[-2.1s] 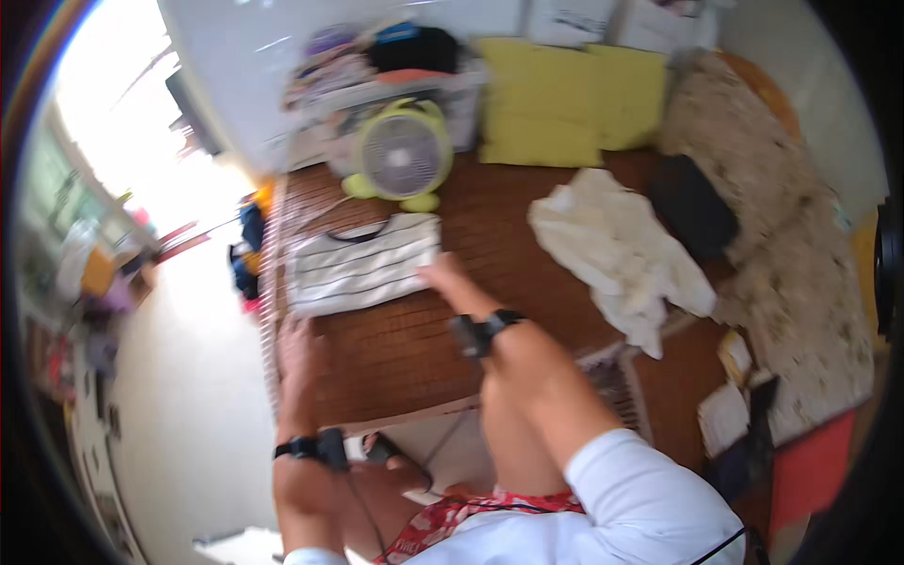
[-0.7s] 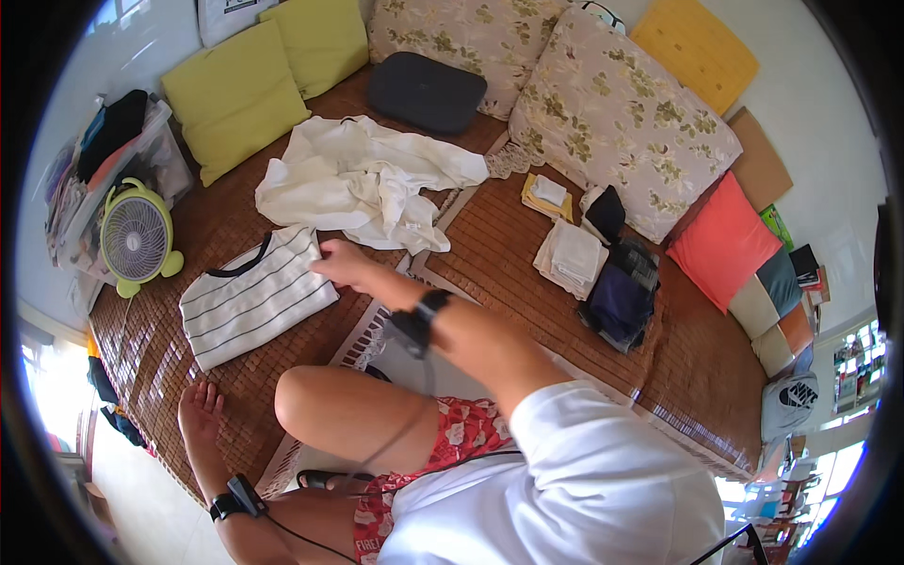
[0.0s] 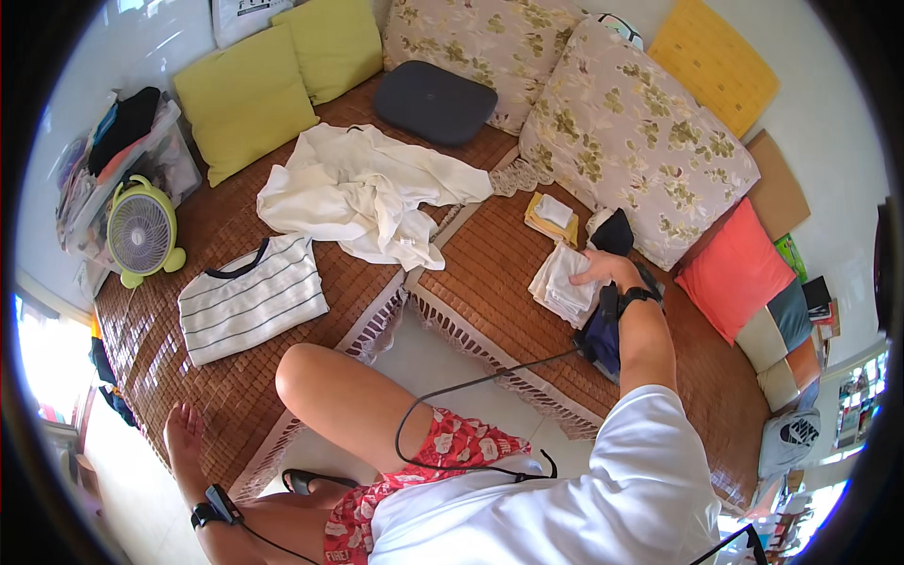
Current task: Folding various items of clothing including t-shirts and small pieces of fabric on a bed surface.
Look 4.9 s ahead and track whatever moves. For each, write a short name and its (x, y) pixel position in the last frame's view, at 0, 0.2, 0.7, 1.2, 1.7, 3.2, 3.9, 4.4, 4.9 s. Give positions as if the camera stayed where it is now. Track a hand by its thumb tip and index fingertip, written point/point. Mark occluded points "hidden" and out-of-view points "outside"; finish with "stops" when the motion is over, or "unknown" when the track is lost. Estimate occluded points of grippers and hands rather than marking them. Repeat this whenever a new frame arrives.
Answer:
folded white striped t-shirt: (253, 301) (253, 301) (253, 301) (253, 301) (253, 301) (301, 292) (475, 268) (547, 288) (537, 276)
stack of folded white and beige cloths: (566, 284) (564, 288) (544, 263) (212, 299) (233, 305) (244, 305) (429, 253) (519, 258) (527, 257)
left hand: (173, 406)/(178, 401) (173, 407)/(177, 402) (180, 404)/(182, 405) (180, 403)/(181, 396) (185, 392)/(188, 388) (208, 307)/(208, 324) (364, 244)/(352, 233) (430, 240)/(430, 225) (232, 307)/(235, 297)
right hand: (572, 280)/(583, 259) (571, 288)/(584, 272) (559, 260)/(556, 230) (246, 270)/(242, 242) (248, 289)/(255, 286) (308, 273)/(314, 274) (508, 256)/(512, 241) (588, 293)/(605, 280) (501, 259)/(515, 234)

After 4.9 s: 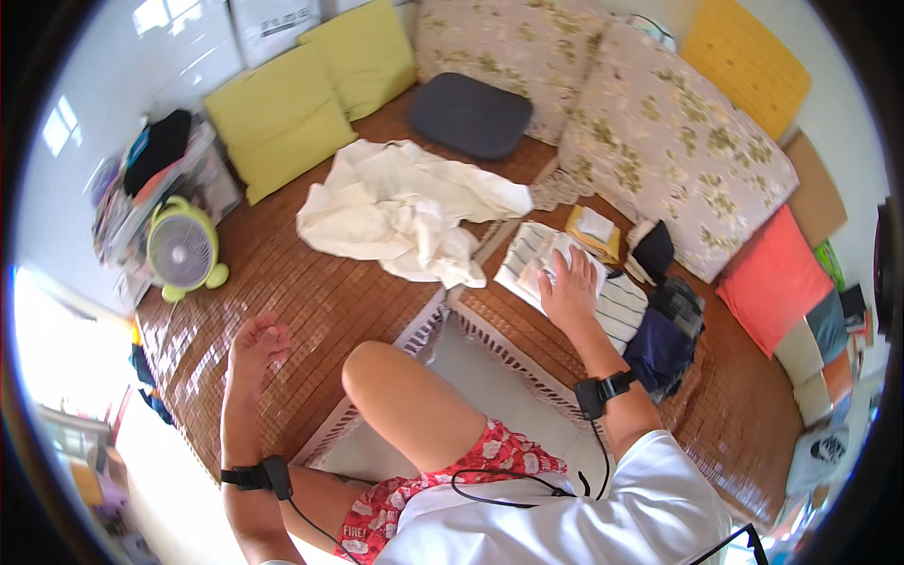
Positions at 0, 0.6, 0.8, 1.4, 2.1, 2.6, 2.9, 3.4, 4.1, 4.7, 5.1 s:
cream printed t-shirt: (403, 209) (339, 233) (247, 306) (226, 373) (212, 388) (192, 392) (209, 387) (208, 392) (215, 378) (198, 399) (202, 405)
left hand: (273, 328)/(275, 318) (251, 399)/(256, 390) (225, 390)/(242, 375) (184, 406)/(189, 387) (208, 403)/(207, 392) (211, 393)/(191, 371) (179, 416)/(178, 412) (252, 392)/(241, 384) (236, 390)/(230, 384) (225, 402)/(212, 393) (228, 413)/(214, 402)
right hand: (538, 276)/(551, 251) (331, 222)/(340, 213) (237, 381)/(229, 365) (268, 359)/(257, 325) (254, 425)/(216, 387) (227, 391)/(212, 366) (237, 324)/(231, 329) (228, 335)/(226, 339) (248, 301)/(242, 298) (232, 379)/(227, 367) (248, 403)/(236, 397)

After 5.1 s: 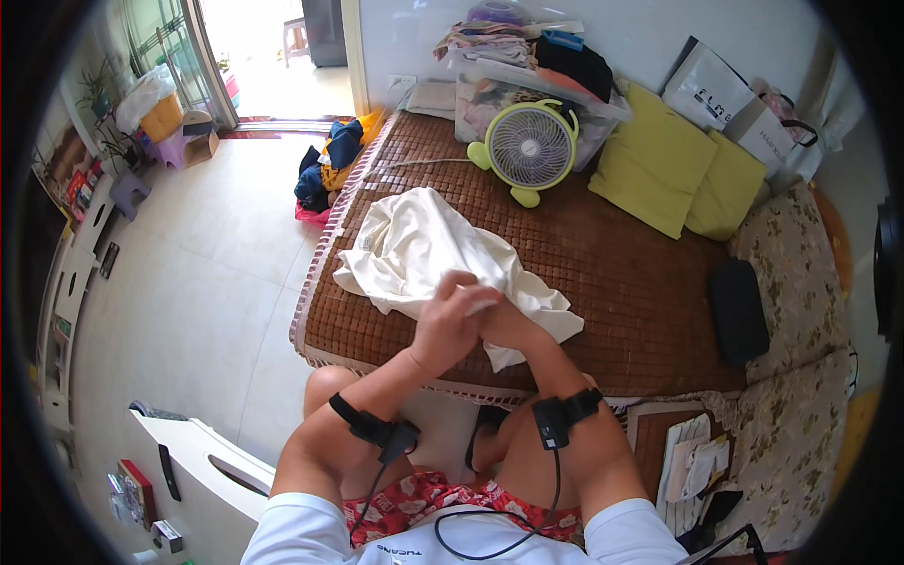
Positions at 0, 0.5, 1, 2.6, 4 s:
cream printed t-shirt: (445, 263) (460, 276) (467, 274) (459, 299) (491, 251)
left hand: (475, 306)/(488, 289) (474, 311)/(482, 293) (497, 338)/(499, 306) (441, 255)/(446, 257) (378, 220)/(374, 219)
right hand: (470, 308)/(462, 290) (497, 273)/(480, 266) (522, 249)/(492, 243) (505, 296)/(483, 281) (633, 252)/(618, 222)

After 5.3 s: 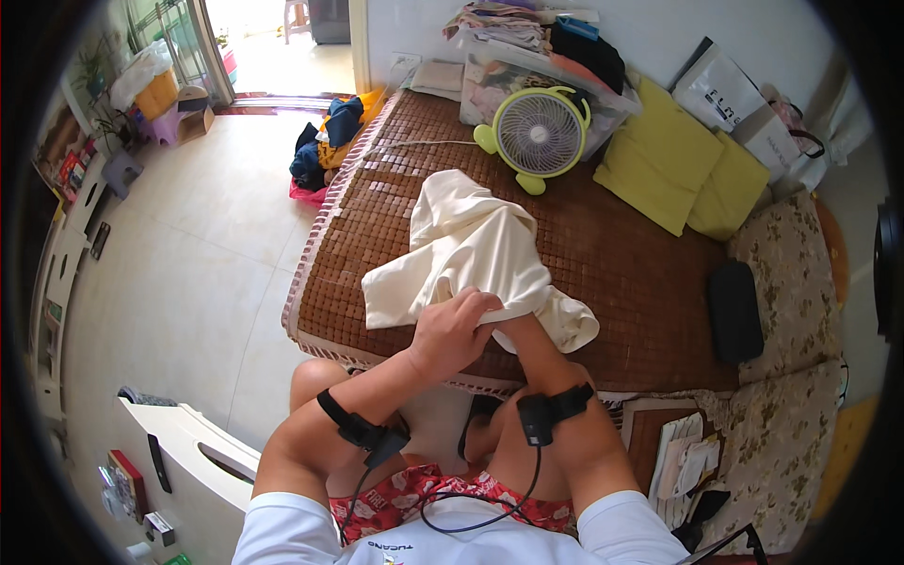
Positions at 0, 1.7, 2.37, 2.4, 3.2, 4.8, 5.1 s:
cream printed t-shirt: (475, 264) (503, 263) (516, 266) (513, 265) (482, 284) (413, 271) (435, 277)
left hand: (489, 319)/(490, 301) (496, 323)/(494, 290) (488, 306)/(485, 285) (486, 304)/(483, 281) (445, 253)/(458, 255) (370, 197)/(406, 187) (415, 206)/(464, 206)
right hand: (505, 249)/(483, 227) (520, 244)/(503, 232) (500, 263)/(497, 246) (500, 259)/(495, 243) (514, 275)/(488, 269) (489, 314)/(483, 305) (455, 285)/(446, 267)

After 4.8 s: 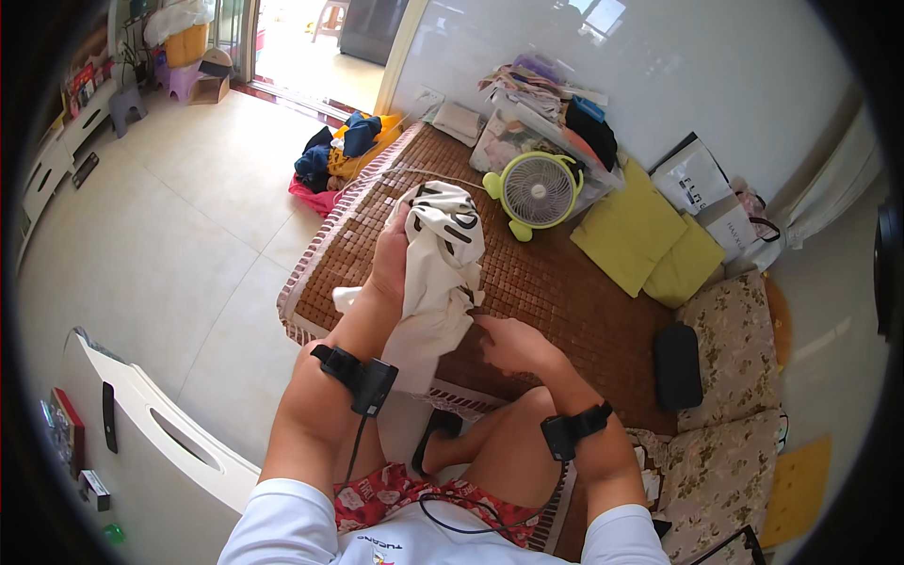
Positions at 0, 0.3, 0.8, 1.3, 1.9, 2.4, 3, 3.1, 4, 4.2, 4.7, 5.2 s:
cream printed t-shirt: (435, 275) (451, 285) (457, 269) (467, 299) (470, 310) (469, 316) (483, 316) (496, 310) (534, 268) (518, 291) (507, 290) (518, 299)
left hand: (413, 206)/(447, 206) (454, 222)/(491, 231) (473, 292)/(466, 269) (494, 306)/(498, 296) (482, 296)/(477, 284) (409, 296)/(396, 271) (459, 289)/(457, 262) (473, 307)/(471, 268) (404, 205)/(430, 195) (443, 221)/(474, 212) (470, 244)/(466, 206) (460, 268)/(458, 239)
right hand: (486, 324)/(480, 318) (463, 296)/(455, 281) (506, 260)/(482, 246) unknown

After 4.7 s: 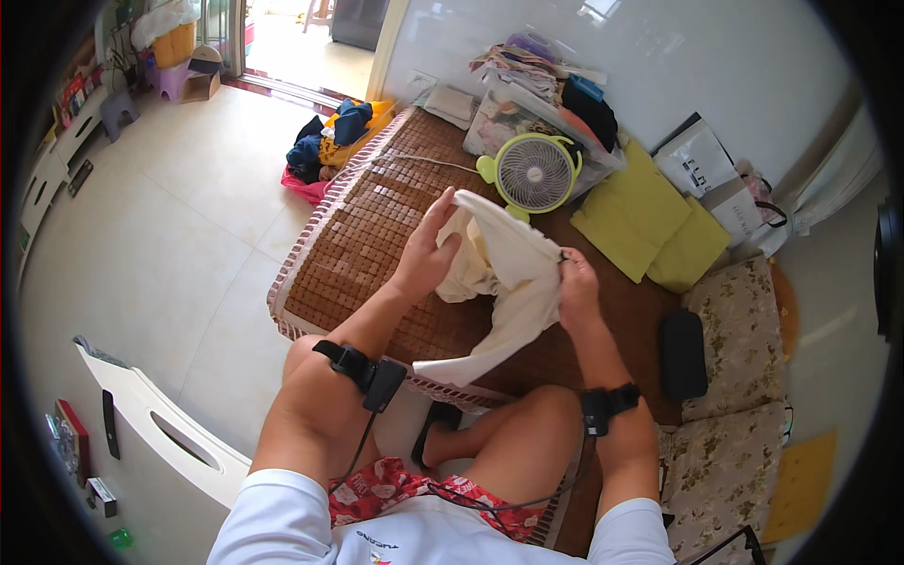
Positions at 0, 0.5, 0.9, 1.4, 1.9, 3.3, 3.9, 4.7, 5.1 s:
cream printed t-shirt: (501, 280) (515, 288) (495, 300) (500, 305) (503, 307) (487, 311) (486, 263) (579, 351) (585, 262)
left hand: (459, 232)/(455, 192) (454, 257)/(450, 226) (451, 269)/(446, 256) (481, 266)/(476, 257) (476, 262)/(477, 250) (454, 194)/(452, 185) (444, 69)/(423, 54) (519, 172)/(544, 104) outside
right hand: (561, 257)/(551, 250) (583, 248)/(584, 242) (518, 308)/(532, 296) (529, 295)/(528, 277) (558, 283)/(552, 270) (430, 302)/(477, 264) (622, 250)/(610, 249) (761, 231)/(746, 227) (786, 194)/(781, 185)

